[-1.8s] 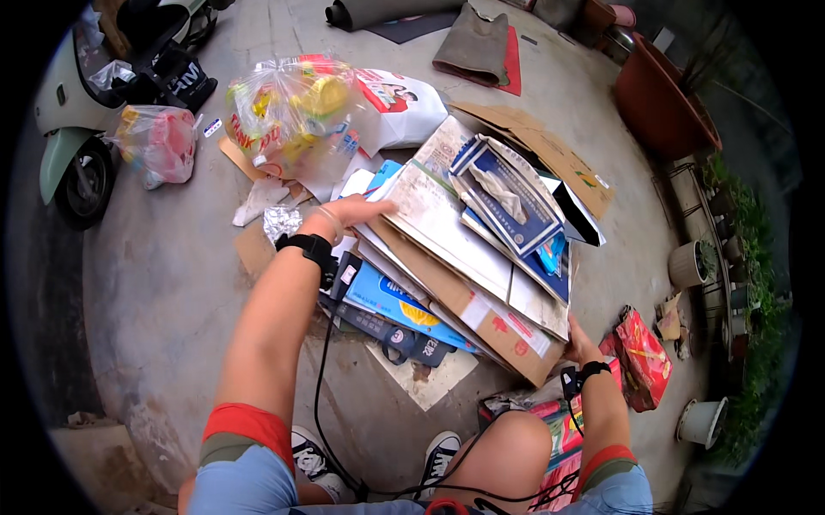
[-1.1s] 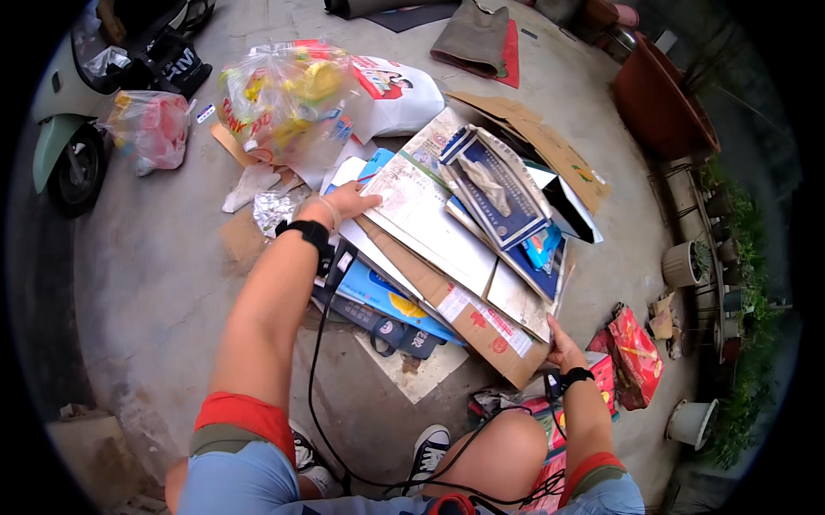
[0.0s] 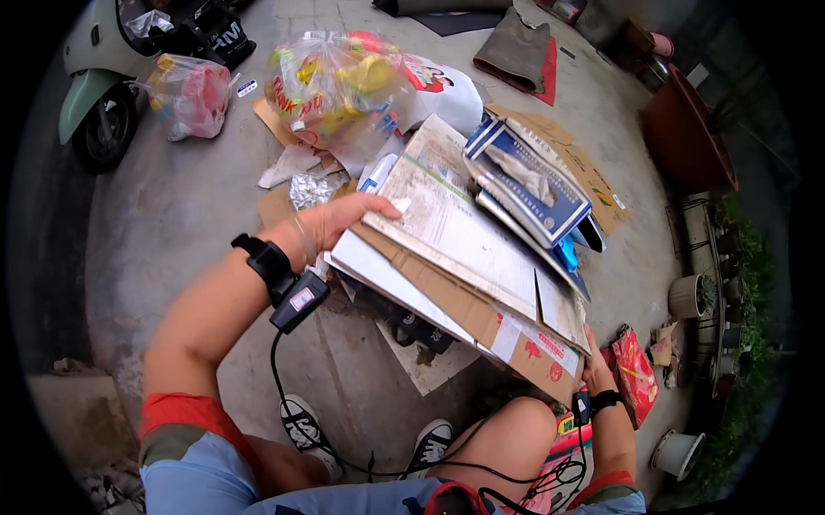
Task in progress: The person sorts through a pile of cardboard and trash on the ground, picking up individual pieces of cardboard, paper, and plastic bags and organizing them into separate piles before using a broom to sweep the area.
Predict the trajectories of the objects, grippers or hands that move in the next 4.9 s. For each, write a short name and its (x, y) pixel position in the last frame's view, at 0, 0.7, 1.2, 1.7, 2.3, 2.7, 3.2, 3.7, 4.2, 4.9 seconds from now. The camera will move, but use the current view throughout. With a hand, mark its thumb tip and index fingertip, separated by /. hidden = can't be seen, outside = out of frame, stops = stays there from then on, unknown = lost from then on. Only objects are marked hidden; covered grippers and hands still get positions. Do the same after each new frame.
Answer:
stack of white and brown flattened cardboard: (470, 245) (128, 373) (99, 377) (128, 416) (145, 393) (137, 389) (141, 387) (119, 365) (124, 363) (82, 326)
left hand: (398, 215)/(410, 226) (69, 305)/(93, 293) (133, 439)/(142, 421) (191, 488)/(195, 476) (205, 463)/(207, 460) (199, 467)/(199, 466) (201, 461)/(215, 452) (171, 418)/(174, 413) (184, 409)/(186, 402) (108, 351)/(110, 348)
right hand: (589, 325)/(567, 329) (583, 363)/(513, 361) (151, 202)/(191, 194) (128, 299)/(152, 274) (176, 329)/(209, 306) (200, 335)/(214, 327) (199, 353)/(215, 346) (228, 381)/(232, 377) (187, 347)/(201, 341) (145, 338)/(149, 333)

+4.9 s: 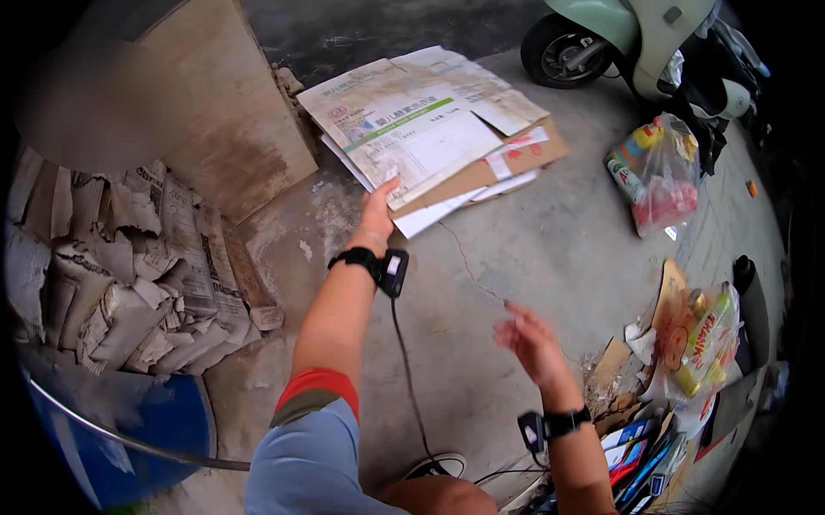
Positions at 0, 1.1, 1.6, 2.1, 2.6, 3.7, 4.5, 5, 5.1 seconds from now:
stack of white and brown flattened cardboard: (419, 129) (433, 117) stops
stack of colorful flattened boxes and paper bags: (625, 451) (625, 451) (625, 451) (608, 452) (604, 448) (637, 453) (669, 419) (679, 440) (671, 433)
left hand: (396, 180)/(391, 175) (432, 185)/(447, 173) (591, 374)/(602, 367) (605, 405)/(613, 387) (596, 441)/(574, 425) (623, 432)/(620, 432) (551, 448)/(552, 431) (604, 414)/(606, 406) (596, 409)/(598, 400)
right hand: (520, 323)/(509, 306) (552, 466)/(548, 459) (594, 485)/(593, 486) (578, 506)/(560, 505) (565, 502)/(557, 494) (588, 508)/(588, 499) (630, 479)/(631, 461) (674, 459)/(668, 443) (667, 456)/(663, 440)

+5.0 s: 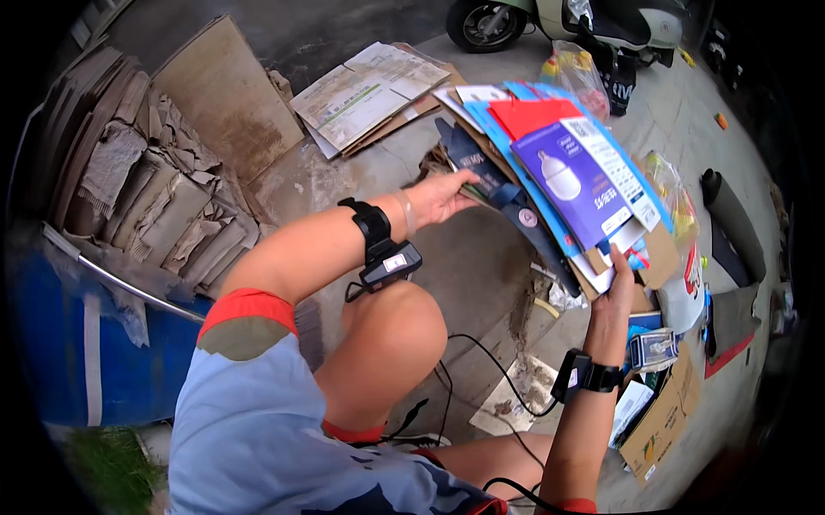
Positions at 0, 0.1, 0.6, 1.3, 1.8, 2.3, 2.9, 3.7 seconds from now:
stack of colorful flattened boxes and paper bags: (554, 174) (548, 176) (376, 58) (371, 50) (388, 67) stops
dark blue illustrated folder: (642, 324) (642, 324) (642, 324) (642, 324) (642, 324) (648, 312) (556, 155) (343, 66)
left hand: (476, 178)/(482, 179) (474, 182)/(480, 183) (354, 130)/(355, 127) (374, 79)/(385, 83) (382, 113)/(388, 115) (478, 93)/(474, 102) (527, 161)/(532, 167) (301, 74)/(296, 86)
right hand: (613, 245)/(602, 238) (604, 247)/(597, 240) (455, 83)/(460, 85) (549, 211)/(547, 213) (576, 334)/(572, 334) (627, 324)/(625, 321) (528, 192)/(519, 186) (505, 250)/(499, 250)

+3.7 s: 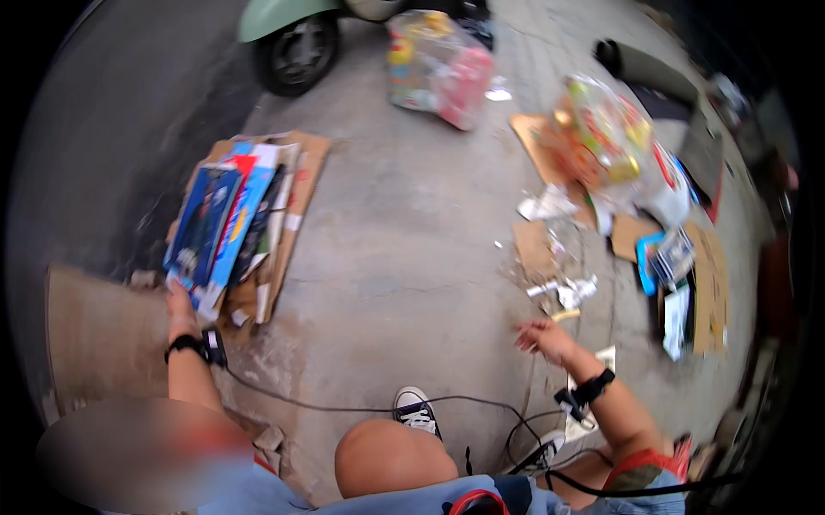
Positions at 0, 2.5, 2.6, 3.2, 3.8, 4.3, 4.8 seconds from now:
dark blue illustrated folder: (206, 221) (473, 201) (473, 201) (473, 201) (473, 201) (473, 201) hidden
brown flattened box with corn picture: (708, 290) (717, 279) (716, 275) (700, 310) (754, 298) (466, 229) (184, 234)
left hand: (172, 276)/(180, 284) (622, 129)/(607, 87) (615, 124)/(604, 93) (545, 187)/(559, 170) (492, 332)/(472, 276) (385, 285)/(428, 265) (207, 272)/(213, 249)
right hand: (525, 329)/(517, 330) (715, 313)/(713, 315) (714, 309)/(711, 310) (692, 350)/(689, 347) (773, 363)/(770, 349) (648, 215)/(621, 196) (442, 164)/(398, 200)

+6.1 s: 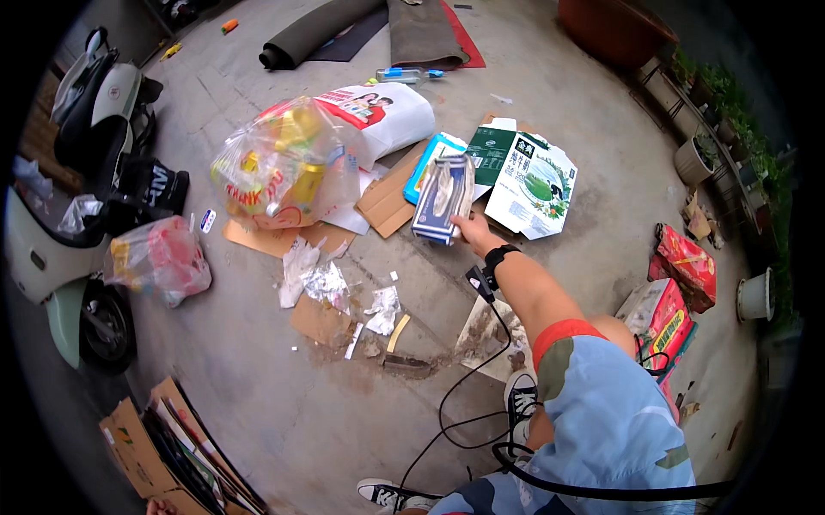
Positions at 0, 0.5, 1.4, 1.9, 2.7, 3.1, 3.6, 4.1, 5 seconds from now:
flattened navy tissue box: (443, 198) (557, 176) (499, 174) (182, 510) (132, 496) (144, 498) stops
green and white flattened milk carton: (523, 178) (523, 178) (386, 236) (230, 492) (150, 486) stops
clear THANK YOU bag of yellow bottles: (284, 165) (284, 165) (284, 165) (284, 165) (284, 165) (284, 165) (284, 165) (276, 172) (352, 257)
left hand: (160, 512)/(155, 504) (184, 448)/(179, 437) (274, 444)/(277, 412) outside/(246, 508) (182, 471)/(169, 462) (178, 467)/(163, 460) outside outside (326, 250)/(318, 235)
right hand: (453, 215)/(458, 218) (555, 192)/(552, 200) (557, 193)/(540, 174) (191, 437)/(175, 409) (367, 438)/(373, 435) (456, 320)/(460, 320) (300, 216)/(310, 179) (274, 211)/(284, 211) (447, 331)/(442, 328)

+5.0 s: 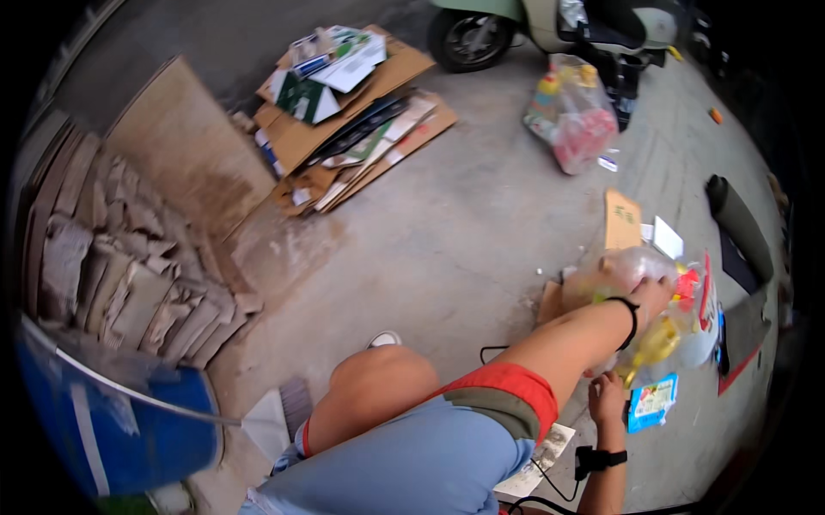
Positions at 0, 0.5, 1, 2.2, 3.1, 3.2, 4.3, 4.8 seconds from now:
clear THANK YOU bag of yellow bottles: (634, 309) (427, 157) (228, 231) (261, 213) stops
blue wet wipes pack: (652, 402) (652, 402) (652, 402) (649, 381) (642, 356) (643, 356) (567, 188) (528, 176)
small folded brown cardboard piece: (637, 330) (637, 330) (637, 330) (619, 355) (599, 352) (603, 351) (509, 255) (484, 240)
white paper booklet: (634, 318) (634, 318) (634, 318) (634, 318) (634, 318) (634, 318) (633, 295) (622, 302)
left hand: (656, 297)/(662, 290) (397, 126)/(397, 134) (214, 203)/(216, 207) (629, 116)/(627, 88) (610, 149)/(601, 134) (605, 182)/(599, 171) (513, 212)/(509, 212) (471, 201)/(469, 204)
right hand: (594, 389)/(596, 385) (592, 367)/(595, 363) (564, 356)/(569, 355) (625, 384)/(621, 395) (623, 362)/(616, 369) (623, 365)/(618, 370) (618, 285)/(632, 296) (637, 295)/(641, 314)

